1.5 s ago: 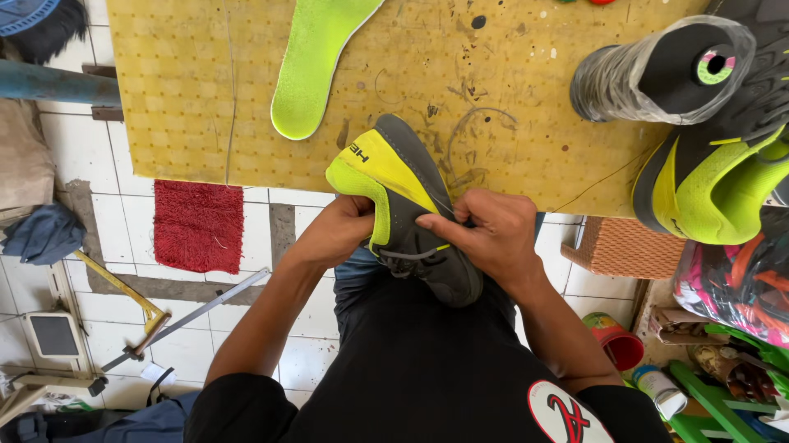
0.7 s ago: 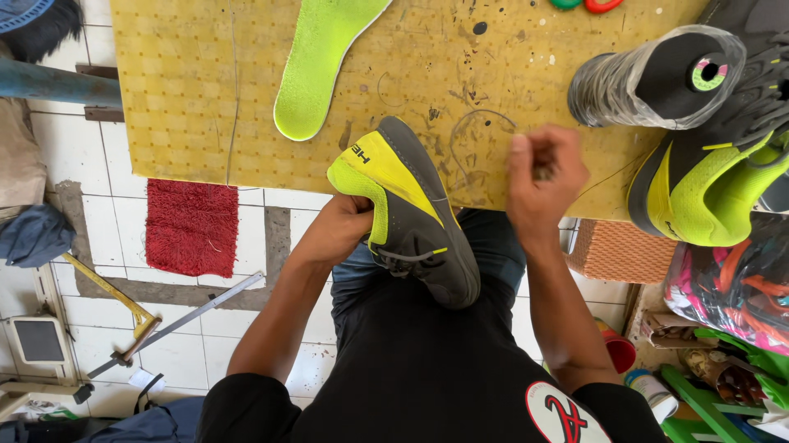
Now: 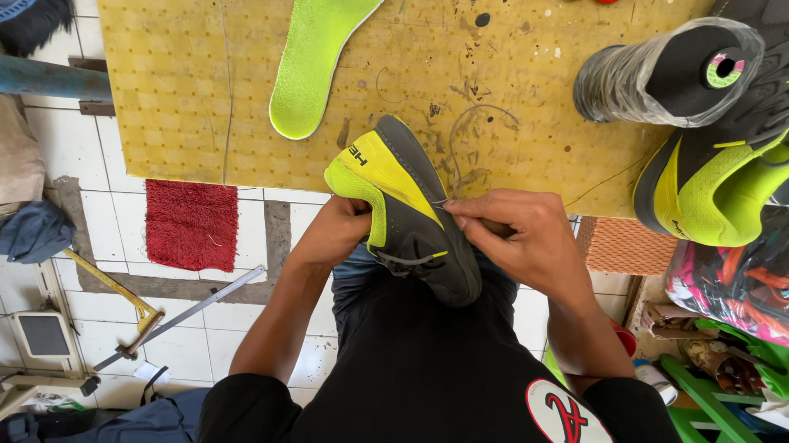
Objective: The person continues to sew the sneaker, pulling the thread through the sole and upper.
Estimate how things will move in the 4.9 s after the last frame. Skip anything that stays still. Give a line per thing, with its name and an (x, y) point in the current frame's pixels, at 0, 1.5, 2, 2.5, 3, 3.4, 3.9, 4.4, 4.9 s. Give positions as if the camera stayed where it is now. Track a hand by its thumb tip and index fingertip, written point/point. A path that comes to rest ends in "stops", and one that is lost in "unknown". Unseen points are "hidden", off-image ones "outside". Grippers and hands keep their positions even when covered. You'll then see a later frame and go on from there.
grey and neon yellow sneaker: (406, 210) (406, 215) (414, 219) (419, 219) (420, 214) (420, 214) (427, 208) stops
wooden-handled stitching awl: (488, 223) (452, 214) (477, 216) (484, 196) (471, 201) (483, 205) (498, 210) (513, 215) (486, 197)
left hand: (399, 224)/(409, 197) (411, 224)/(417, 191) (409, 229)/(418, 195) (376, 205)/(385, 195) (395, 210)/(416, 191) (393, 209)/(411, 181) (413, 197)/(420, 205) (397, 190)/(391, 224) (388, 189)/(395, 206)
right hand: (462, 219)/(446, 213) (445, 215)/(458, 224) (462, 222)/(467, 229) (465, 205)/(470, 207) (466, 207)/(466, 212) (455, 208)/(459, 212) (521, 183)/(517, 184) (480, 205)/(477, 216) (476, 198)/(470, 195)

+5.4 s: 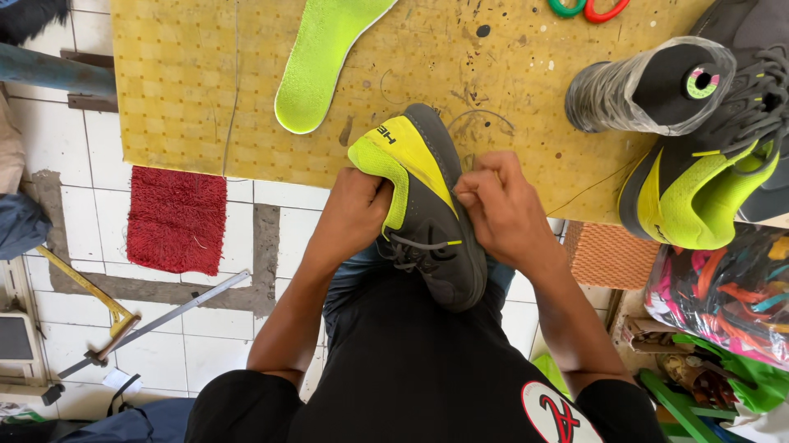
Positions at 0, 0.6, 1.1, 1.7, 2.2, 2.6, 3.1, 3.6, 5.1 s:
wooden-handled stitching awl: hidden hidden (514, 216) (498, 216) (485, 216) (478, 227) hidden hidden (493, 218)
strand of sewing thread: (460, 118) (472, 182) (464, 186) (472, 175) (465, 184) (471, 175) (465, 175) (459, 196) (467, 134)
left hand: (386, 180)/(394, 206) (386, 194)/(392, 202) (388, 198)/(399, 210) (344, 200)/(338, 209) (410, 209)/(422, 213) (412, 209)/(424, 209) (414, 208)/(425, 202) (409, 205)/(417, 193) (442, 226)/(427, 189)
right hand: (466, 194)/(465, 196) (503, 198)/(525, 160) (478, 211)/(500, 153) (431, 234)/(487, 248) (425, 220)/(441, 176) (430, 234)/(449, 233) (432, 227)/(451, 190) (430, 224)/(472, 230) (470, 212)/(450, 204)

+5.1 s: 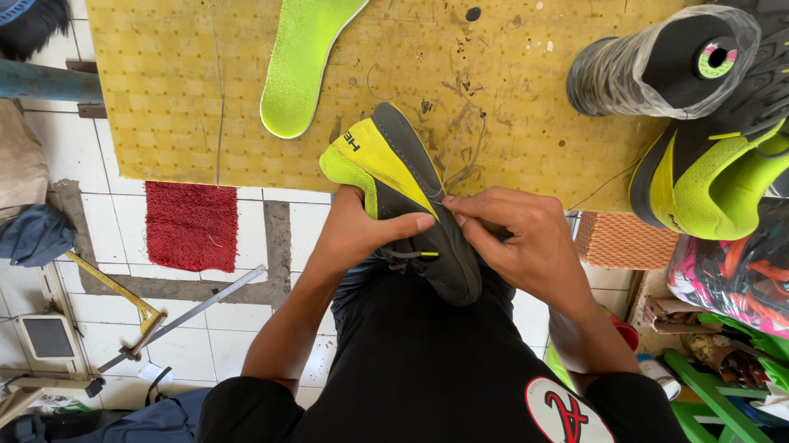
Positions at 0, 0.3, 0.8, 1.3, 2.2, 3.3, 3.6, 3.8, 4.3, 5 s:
grey and neon yellow sneaker: (402, 203) (402, 202) (399, 202) (400, 201) (401, 205) (410, 216) stops
wooden-handled stitching awl: (486, 223) (487, 220) (486, 212) (477, 214) (479, 187) (463, 204) (465, 208) (469, 203) (475, 202) hidden
strand of sewing thread: (473, 158) (473, 158) (473, 158) (473, 158) (473, 158) (473, 158) (473, 158) (458, 140) (464, 133) (458, 143)
left hand: (434, 232)/(420, 192) (434, 218)/(413, 186) (434, 213)/(411, 185) (428, 212)/(410, 190) (430, 214)/(405, 184) (435, 229)/(419, 211) (363, 225)/(367, 216) (346, 219)/(353, 225) (388, 205)/(395, 203) (415, 209)/(417, 215)
right hand: (462, 217)/(440, 210) (463, 214)/(443, 209) (461, 208)/(437, 204) (454, 208)/(445, 215) (455, 201)/(442, 206) (455, 209)/(464, 213) (451, 213)/(462, 220) (451, 213)/(465, 219) (461, 208)/(475, 215) (455, 214)/(450, 213)

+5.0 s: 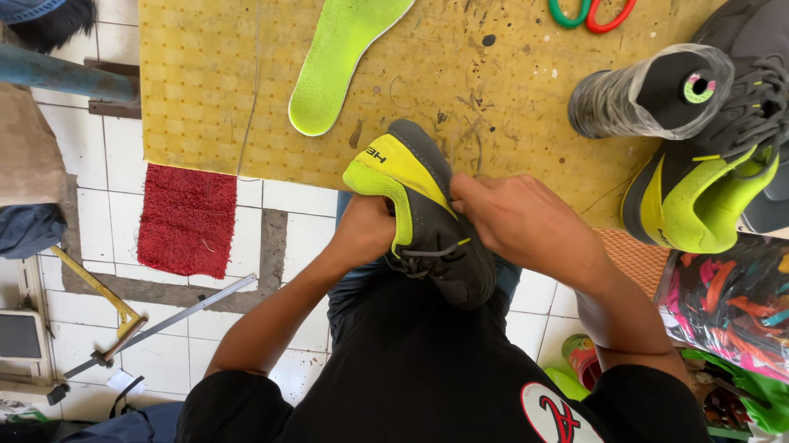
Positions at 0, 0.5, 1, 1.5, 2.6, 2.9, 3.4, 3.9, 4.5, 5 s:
grey and neon yellow sneaker: (423, 213) (423, 210) (427, 206) (422, 203) (416, 200) (416, 193) (418, 194) (421, 194) stops
wooden-handled stitching awl: hidden hidden (510, 218) (552, 218) (627, 265) (485, 209) hidden hidden (481, 218) (539, 167)
strand of sewing thread: (476, 145) (479, 145) (478, 158) (478, 197) (462, 198) (457, 188) (469, 177) (474, 189) (463, 202) (485, 156)
left hand: (430, 205)/(431, 212) (421, 206)/(424, 210) (425, 195)/(428, 194) (418, 187)/(422, 168) (396, 190)/(404, 197) (381, 183)/(395, 194) (361, 180)/(362, 185) (415, 210)/(429, 197) (421, 206)/(429, 207) (446, 224)/(443, 201)
right hand: (468, 210)/(463, 209) (471, 207)/(471, 213) (511, 203)/(510, 214) (501, 225)/(489, 207) (740, 207)/(636, 197) (432, 224)/(468, 196) (435, 221)/(456, 230) (442, 220)/(470, 212) (440, 217)/(471, 216) (523, 147)/(534, 138)

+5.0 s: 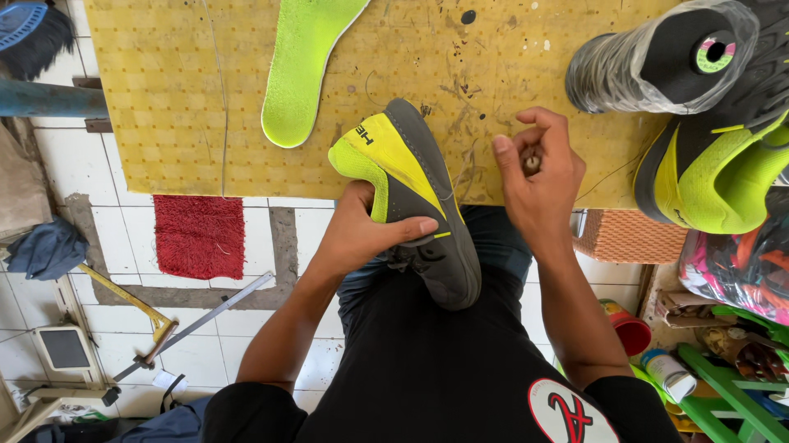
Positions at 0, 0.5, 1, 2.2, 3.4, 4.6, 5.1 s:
wooden-handled stitching awl: (531, 161) (498, 230) (496, 231) (474, 212) (487, 193) (471, 208) (472, 208)
strand of sewing thread: (471, 167) (471, 167) (471, 167) (471, 167) (471, 167) (458, 147) (455, 140)
left hand: (433, 236)/(430, 209) (446, 225)/(431, 202) (437, 223)/(424, 196) (440, 225)/(426, 205) (435, 224)/(424, 198) (370, 203)/(393, 200) (364, 223)/(383, 221)
right hand: (511, 141)/(524, 129) (472, 223)/(450, 214) (469, 223)/(448, 212) (457, 209)/(454, 218) (458, 210)/(443, 210) (454, 208)/(467, 220) (455, 206)/(470, 223)

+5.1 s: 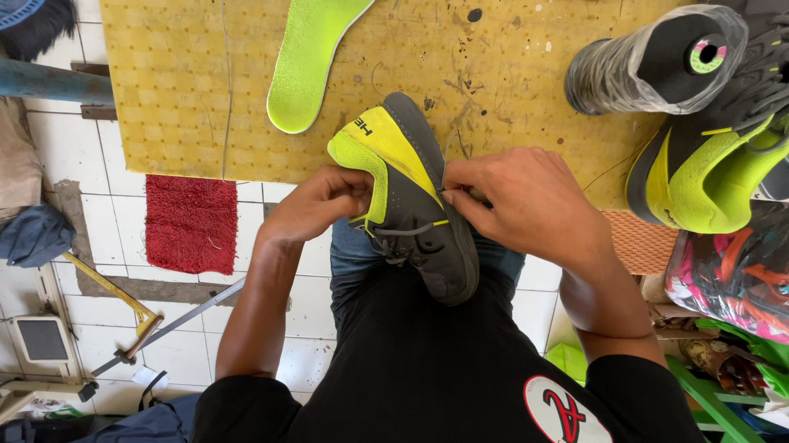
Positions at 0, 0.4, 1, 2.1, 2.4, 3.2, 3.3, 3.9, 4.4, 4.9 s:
wooden-handled stitching awl: (473, 196) (470, 197) (469, 197) (498, 189) (495, 227) (509, 211) (504, 209) (522, 215) (579, 251) hidden
strand of sewing thread: (460, 130) (460, 132) (462, 137) (465, 191) (463, 167) (465, 179) (466, 179) (486, 209) (523, 193) (322, 182)
left hand: (365, 211)/(384, 209) (392, 209)/(406, 205) (409, 193)/(414, 159) (412, 198)/(417, 174) (422, 203)/(426, 182) (420, 204)/(421, 196) (420, 203)/(419, 196) (403, 189)/(397, 200) (385, 184)/(375, 210) (283, 168)/(303, 196)
right hand: (457, 193)/(471, 211) (458, 199)/(465, 213) (459, 196)/(461, 209) (485, 201)/(505, 194) (484, 217)/(482, 231) (473, 206)/(472, 208) (473, 200)/(469, 201) (501, 221)/(504, 229) (617, 225)/(643, 181) (431, 231)/(479, 236)

